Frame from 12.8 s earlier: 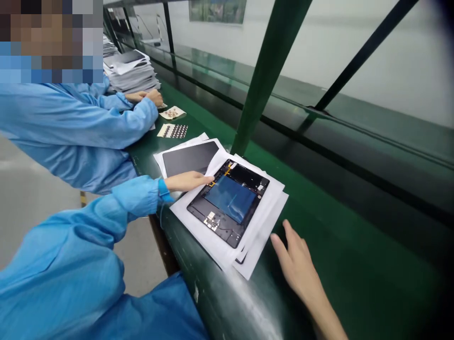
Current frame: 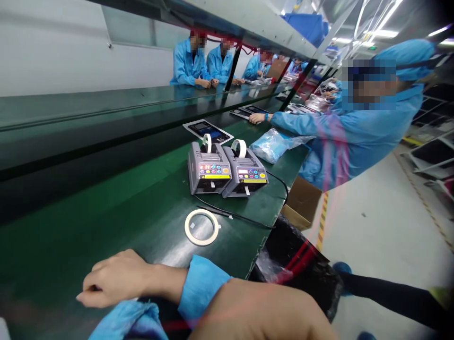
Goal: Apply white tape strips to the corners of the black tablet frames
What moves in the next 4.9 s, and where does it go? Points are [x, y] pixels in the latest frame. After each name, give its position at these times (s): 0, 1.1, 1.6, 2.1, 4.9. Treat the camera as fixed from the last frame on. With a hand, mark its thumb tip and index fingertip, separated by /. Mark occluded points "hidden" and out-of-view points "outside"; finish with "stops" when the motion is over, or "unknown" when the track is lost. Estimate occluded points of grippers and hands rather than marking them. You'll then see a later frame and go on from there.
black tablet frame on white sheet: [208, 132] [208, 132] [208, 132] [208, 132] [162, 216]
white tape strip: [213, 184] [215, 186] [171, 215] hidden [190, 214]
right hand: [74, 307]/[86, 301] [215, 189]/[214, 186] [178, 215]/[175, 211] [176, 221]/[175, 218] [201, 210]/[190, 206]

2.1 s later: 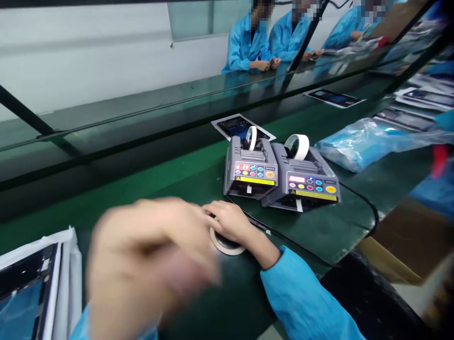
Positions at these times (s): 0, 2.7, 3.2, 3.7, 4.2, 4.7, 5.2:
black tablet frame on white sheet: [243, 129] [169, 217] [179, 296] [176, 296] [186, 292] [188, 282] [190, 281]
white tape strip: hidden [215, 215] [204, 228] [207, 228] [205, 237] [209, 243] [209, 244]
left hand: [167, 188]/[180, 240] [124, 224]/[127, 223] outside outside [197, 249]/[194, 251] [192, 237]/[193, 244] [193, 234]/[195, 239]
right hand: [201, 216]/[201, 212] [225, 214]/[214, 207] [202, 238]/[199, 232] [202, 239]/[201, 231] [204, 240]/[199, 236] [207, 240]/[201, 232] [207, 241]/[201, 231]

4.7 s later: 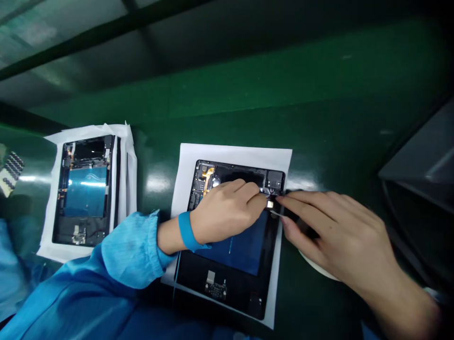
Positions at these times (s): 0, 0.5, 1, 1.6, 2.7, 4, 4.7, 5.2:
black tablet frame on white sheet: [231, 238] [231, 235] [231, 235] [229, 237] [230, 233] [229, 232] [221, 238] [221, 232]
white tape strip: [276, 213] [273, 213] [272, 214] [270, 219] [276, 195] [273, 192] [267, 186] [267, 190]
left hand: [260, 201]/[254, 205] [263, 198]/[259, 201] [263, 197]/[258, 200] [261, 205]/[254, 207] [258, 216]/[259, 202] [258, 215]/[260, 201] [253, 215]/[254, 203] [252, 207]/[257, 192]
right hand: [282, 215]/[277, 201] [280, 216]/[277, 198] [278, 216]/[273, 197] [273, 218]/[272, 198] [283, 205]/[279, 189] [276, 201]/[278, 192] [267, 205]/[266, 195] unknown

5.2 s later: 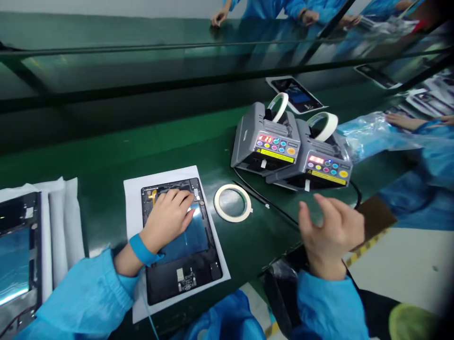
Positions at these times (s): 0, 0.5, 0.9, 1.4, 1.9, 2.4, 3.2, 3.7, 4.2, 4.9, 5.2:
black tablet frame on white sheet: [180, 239] [183, 240] [189, 246] [191, 245] [193, 244] [193, 243] [191, 248] [196, 247] hidden outside outside
white tape strip: [307, 185] [288, 200] [169, 217] [156, 199] [157, 201] [157, 201] [156, 204] [160, 199] [160, 199] [160, 199] hidden
left hand: [193, 210]/[193, 200] [185, 220]/[186, 206] [160, 231]/[158, 218] [163, 223]/[158, 203] [161, 223]/[159, 204] [161, 223]/[159, 206] [141, 230]/[136, 219] [160, 220]/[148, 197] unknown
right hand: [301, 207]/[313, 194] [288, 207]/[291, 206] [177, 216]/[170, 216] [161, 200]/[158, 197] [161, 203]/[159, 199] [161, 203]/[159, 199] [170, 217]/[158, 211] [177, 217]/[160, 209] [173, 222]/[156, 216] [165, 220]/[154, 217] [211, 220]/[198, 214]

